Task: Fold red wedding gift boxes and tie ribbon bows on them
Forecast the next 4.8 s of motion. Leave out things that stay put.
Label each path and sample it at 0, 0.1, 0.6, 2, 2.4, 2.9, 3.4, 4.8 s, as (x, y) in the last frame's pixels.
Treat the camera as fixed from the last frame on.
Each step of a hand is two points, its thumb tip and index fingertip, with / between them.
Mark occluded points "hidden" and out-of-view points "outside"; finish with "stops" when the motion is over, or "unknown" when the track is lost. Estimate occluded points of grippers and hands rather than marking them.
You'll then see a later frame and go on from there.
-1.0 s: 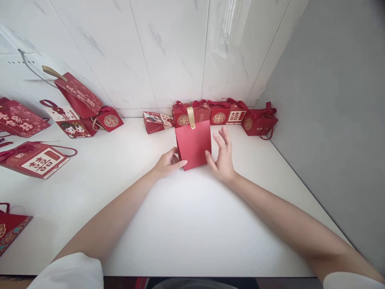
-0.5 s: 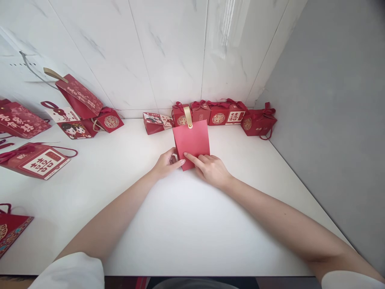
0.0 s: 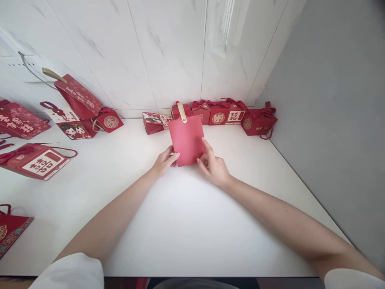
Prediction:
left hand: (179, 154)/(181, 147) (179, 154)/(181, 147) (181, 156)/(183, 148) (173, 150)/(177, 140) (184, 155)/(183, 143) (189, 160)/(178, 140) (186, 159)/(175, 138) (193, 163)/(177, 140)
right hand: (201, 161)/(205, 139) (202, 158)/(209, 137) (207, 148)/(207, 137) (205, 147)/(199, 140) (206, 146)/(199, 141) (194, 165)/(206, 136) (208, 147)/(201, 139) (198, 158)/(196, 146)

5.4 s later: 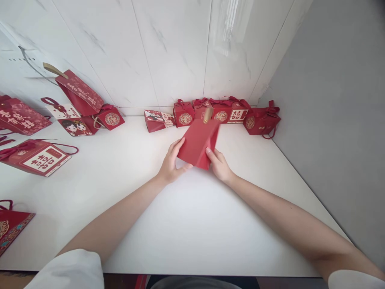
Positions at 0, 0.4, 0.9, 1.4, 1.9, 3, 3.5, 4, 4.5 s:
plain red gift box with gold handle: (199, 144) (204, 150) (199, 151) (198, 153) (198, 154) (196, 149) (192, 137) (191, 139) (191, 141)
left hand: (189, 161)/(185, 140) (191, 158)/(185, 144) (195, 162)/(183, 139) (196, 165)/(191, 146) (198, 167)/(197, 148) (192, 163)/(195, 148) (195, 168)/(192, 154) (191, 162)/(188, 154) (191, 162)/(188, 151)
right hand: (205, 151)/(198, 146) (212, 142)/(204, 141) (209, 145)/(203, 144) (207, 149)/(203, 145) unknown

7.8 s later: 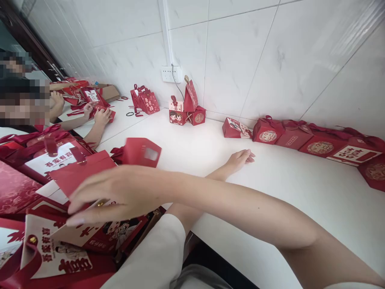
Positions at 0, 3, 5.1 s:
left hand: (251, 150)/(255, 157) (257, 155)/(259, 164) (256, 153)/(258, 162)

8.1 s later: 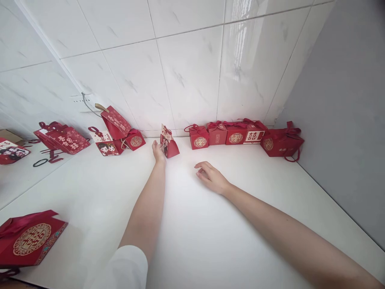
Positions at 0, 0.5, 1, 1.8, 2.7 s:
gift box with cartoon wedding couple and red handle: (168, 142) (184, 156) (193, 160) (216, 170) (219, 170)
left hand: (160, 142)/(156, 139) (156, 139)/(168, 140) (185, 151)/(185, 154) (208, 172)/(205, 164) (208, 172)/(210, 163)
right hand: (199, 174)/(196, 169) (199, 170)/(202, 155) (205, 162)/(208, 150) (214, 159)/(209, 149) (230, 153)/(228, 153)

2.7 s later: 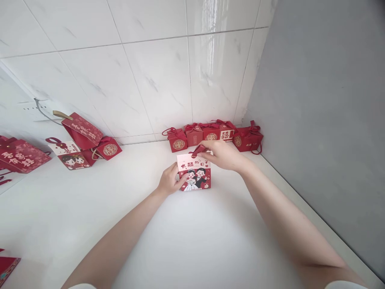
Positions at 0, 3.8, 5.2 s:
gift box with cartoon wedding couple and red handle: (194, 172) (184, 184) (182, 185)
left hand: (186, 175)/(187, 166) (173, 180)/(171, 173) (174, 174)/(169, 176)

